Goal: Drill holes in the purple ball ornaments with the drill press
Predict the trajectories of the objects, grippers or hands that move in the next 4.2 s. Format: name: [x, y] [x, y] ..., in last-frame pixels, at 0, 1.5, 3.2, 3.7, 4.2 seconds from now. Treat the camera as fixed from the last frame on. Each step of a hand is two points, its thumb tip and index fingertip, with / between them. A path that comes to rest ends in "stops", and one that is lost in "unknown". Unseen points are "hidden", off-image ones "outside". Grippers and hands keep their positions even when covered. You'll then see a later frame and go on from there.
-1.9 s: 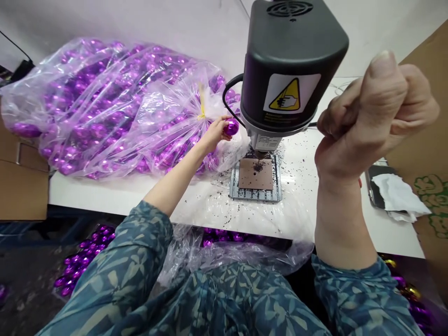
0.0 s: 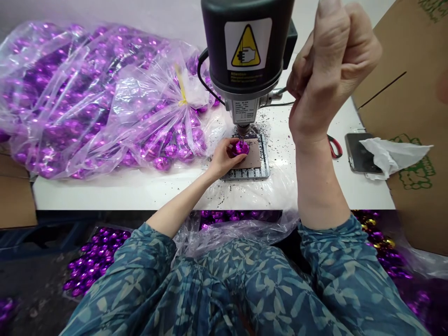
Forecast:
drill press lever with red knob: [283, 91] [281, 103] hidden hidden hidden
open clear plastic bag: [237, 229] [237, 229] [237, 229] [230, 227] [225, 239]
left hand: [244, 155]/[239, 141] [248, 157]/[240, 142] [230, 223]/[237, 218] [196, 211]/[189, 208] [188, 210]/[189, 203]
right hand: outside/[318, 66] [291, 120]/[289, 138] unknown

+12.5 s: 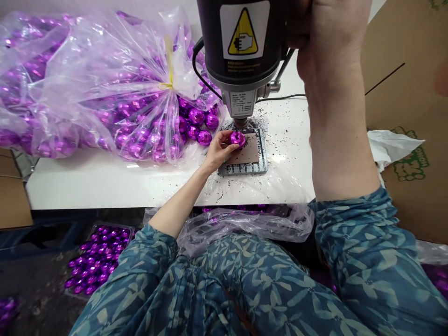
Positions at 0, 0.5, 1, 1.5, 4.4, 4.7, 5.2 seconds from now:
purple ball ornament: [204, 138] [204, 138] [204, 138] [204, 138] [231, 143] [235, 141] [242, 144]
drill press lever with red knob: hidden hidden hidden [282, 89] hidden [283, 76] [284, 74]
left hand: [239, 144]/[233, 133] [246, 152]/[240, 137] [246, 152]/[239, 138] [246, 153]/[239, 137] [228, 143]/[223, 136] [235, 143]/[228, 136] [246, 154]/[239, 138]

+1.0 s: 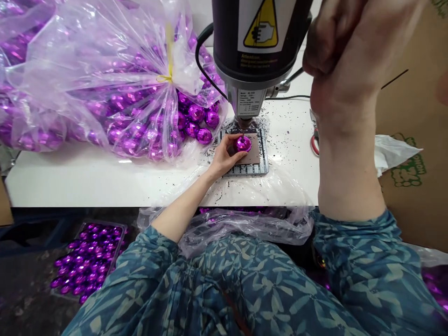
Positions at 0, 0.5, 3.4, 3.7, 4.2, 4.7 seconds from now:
purple ball ornament: [204, 136] [204, 136] [232, 142] [236, 140] [243, 144] [243, 144]
drill press lever with red knob: hidden [292, 90] hidden [291, 75] stops
left hand: [248, 153]/[240, 137] [248, 153]/[241, 137] [229, 143]/[224, 135] [236, 143]/[229, 135] [247, 154]/[240, 137] [248, 154]/[240, 137]

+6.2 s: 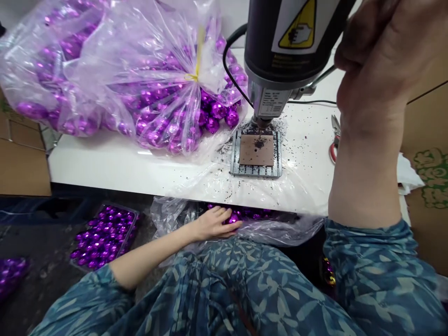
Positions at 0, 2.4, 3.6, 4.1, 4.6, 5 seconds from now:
purple ball ornament: hidden [258, 146] [258, 145] [243, 188] hidden hidden
drill press lever with red knob: [325, 76] [330, 77] [312, 105] [317, 96] [323, 85] [329, 73]
open clear plastic bag: [249, 225] [249, 225] [249, 225] [249, 225] [236, 227] [242, 225]
left hand: [236, 232]/[244, 222] [262, 155]/[256, 138] [262, 155]/[255, 140] [246, 199]/[243, 181] [230, 209]/[229, 209] [220, 125]/[218, 119]

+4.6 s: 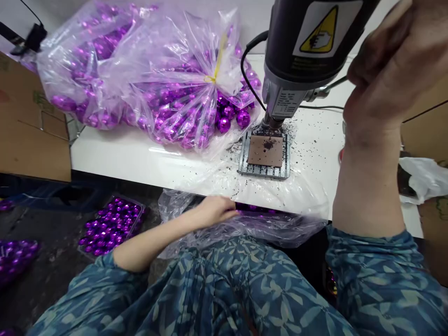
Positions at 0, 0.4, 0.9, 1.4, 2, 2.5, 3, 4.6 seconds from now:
purple ball ornament: hidden hidden [241, 134] [260, 142] [266, 147] [267, 146] [268, 146] hidden
drill press lever with red knob: [337, 88] [344, 77] [345, 80] [344, 84] [347, 82] [339, 92] [328, 103] [340, 79]
left hand: [236, 207]/[234, 208] [231, 126]/[229, 120] [237, 127]/[237, 126] [261, 146]/[254, 137] [273, 156]/[264, 140] [274, 156]/[264, 140] [274, 155]/[265, 140] [232, 184]/[245, 191]

